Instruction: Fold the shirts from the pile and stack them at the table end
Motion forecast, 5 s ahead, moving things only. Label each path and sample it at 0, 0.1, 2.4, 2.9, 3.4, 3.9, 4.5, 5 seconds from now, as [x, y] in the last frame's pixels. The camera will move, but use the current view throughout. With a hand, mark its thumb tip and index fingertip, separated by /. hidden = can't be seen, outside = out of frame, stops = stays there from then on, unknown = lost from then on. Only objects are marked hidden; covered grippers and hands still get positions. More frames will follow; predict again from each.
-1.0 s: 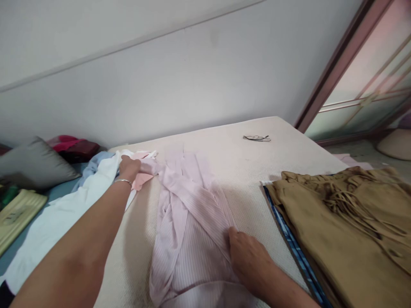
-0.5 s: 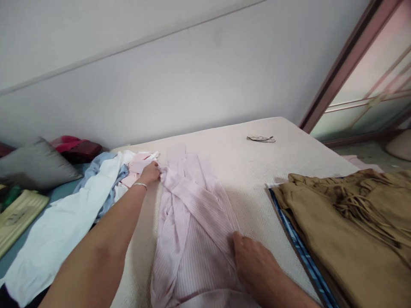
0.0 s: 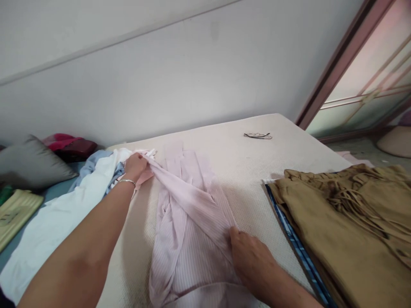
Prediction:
pale pink striped shirt: [193, 229] [193, 230] [193, 229] [197, 228] [197, 225] [198, 227] [198, 221] [198, 219]
left hand: [145, 162]/[145, 161] [145, 163]/[144, 163] [180, 140]/[179, 142] [193, 149]/[192, 154] [190, 143]/[188, 138] [189, 151]/[182, 139] [192, 143]/[189, 134] [187, 154]/[186, 156]
right hand: [242, 246]/[233, 245] [240, 246]/[233, 244] [240, 244]/[232, 244] [241, 245]/[231, 244] [241, 247]/[231, 245] [244, 250]/[232, 245] [229, 243]/[229, 244] [234, 245]/[231, 245]

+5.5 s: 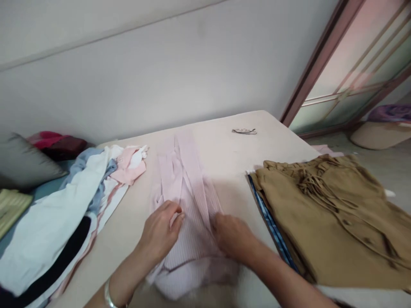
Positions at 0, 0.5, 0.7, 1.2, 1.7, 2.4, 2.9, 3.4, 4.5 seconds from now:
pale pink striped shirt: [189, 212] [183, 207] [183, 207] [184, 209] [185, 206] [185, 205] [183, 205] [184, 207] [181, 207]
left hand: [180, 211]/[181, 214] [191, 229]/[194, 233] [188, 228]/[191, 233] [176, 223]/[176, 228] [154, 223]/[150, 227] [156, 227]/[151, 230] [156, 228]/[152, 230] [150, 227]/[148, 234] [148, 258]/[144, 260]
right hand: [222, 225]/[218, 226] [204, 216]/[208, 220] [207, 218]/[208, 224] [212, 212]/[219, 221] [226, 223]/[230, 230] [227, 229]/[233, 232] [225, 243]/[226, 249] [227, 226]/[236, 237] [218, 244]/[228, 251]

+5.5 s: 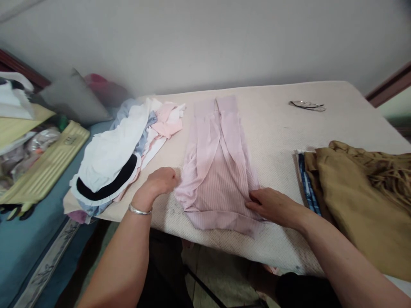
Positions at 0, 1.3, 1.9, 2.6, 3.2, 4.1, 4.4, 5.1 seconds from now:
left hand: [178, 181]/[173, 188] [179, 191]/[173, 194] [180, 204]/[183, 210] [192, 161]/[186, 160] [186, 163]/[187, 164] [192, 206]/[186, 202] [180, 206]/[183, 203] [178, 204]/[179, 204]
right hand: [247, 201]/[257, 209] [178, 217]/[176, 194] [188, 209]/[188, 201] [195, 209]/[188, 200] [183, 237]/[174, 213] [231, 174]/[227, 173] [220, 186]/[217, 188] [186, 235]/[180, 220]

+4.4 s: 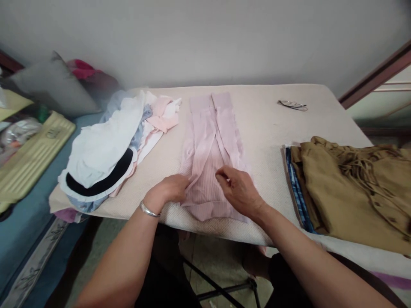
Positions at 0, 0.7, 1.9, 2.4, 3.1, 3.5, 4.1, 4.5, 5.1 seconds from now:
left hand: [180, 198]/[183, 195] [178, 196]/[179, 196] [186, 197]/[183, 201] [181, 188]/[180, 190] [190, 199]/[188, 201] [199, 180]/[193, 183] [214, 125]/[207, 115] [214, 131]/[207, 121] [214, 130]/[207, 120]
right hand: [220, 176]/[217, 179] [187, 225]/[181, 211] [191, 218]/[187, 214] [199, 195]/[199, 195] [201, 200]/[198, 198] [204, 196]/[201, 197] [226, 184]/[223, 186] [221, 155]/[220, 158] [201, 101]/[203, 100]

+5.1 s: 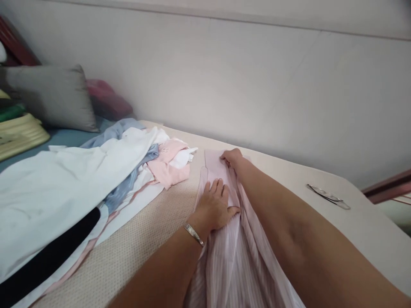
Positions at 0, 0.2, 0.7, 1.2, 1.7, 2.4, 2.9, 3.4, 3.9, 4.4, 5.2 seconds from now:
pale pink striped shirt: [229, 252] [235, 253] [236, 253] [235, 258] [234, 251] [236, 251] [236, 252] [229, 253] [233, 253] [233, 258] [230, 270]
left hand: [240, 208]/[228, 186] [240, 208]/[227, 187] [216, 194]/[221, 189] [221, 198]/[226, 187] [218, 203]/[226, 189] [219, 202]/[228, 190] [220, 201]/[229, 187] [206, 181]/[211, 179] [216, 193]/[216, 180] stops
right hand: [220, 156]/[223, 157] [227, 150]/[230, 150] [238, 204]/[245, 208] [228, 213]/[234, 220] [248, 163]/[248, 156] [254, 160]/[251, 160] [256, 224]/[258, 217] [217, 206]/[217, 183] [257, 192]/[253, 190] [248, 220]/[249, 223] [239, 207]/[241, 188]

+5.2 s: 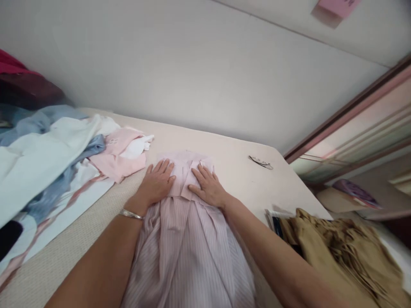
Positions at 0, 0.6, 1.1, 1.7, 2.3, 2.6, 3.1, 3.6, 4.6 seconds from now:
pale pink striped shirt: [186, 235] [187, 258] [195, 263] [200, 262] [196, 261] [202, 269] [202, 275] [200, 269] [198, 266]
left hand: [173, 176]/[174, 164] [181, 192]/[177, 186] [225, 272]/[219, 270] [225, 301]/[226, 281] [224, 301]/[223, 290] [208, 286]/[205, 283] outside outside outside
right hand: [190, 184]/[194, 168] outside outside [274, 297]/[267, 301] outside outside [258, 303]/[263, 307] [252, 307]/outside outside

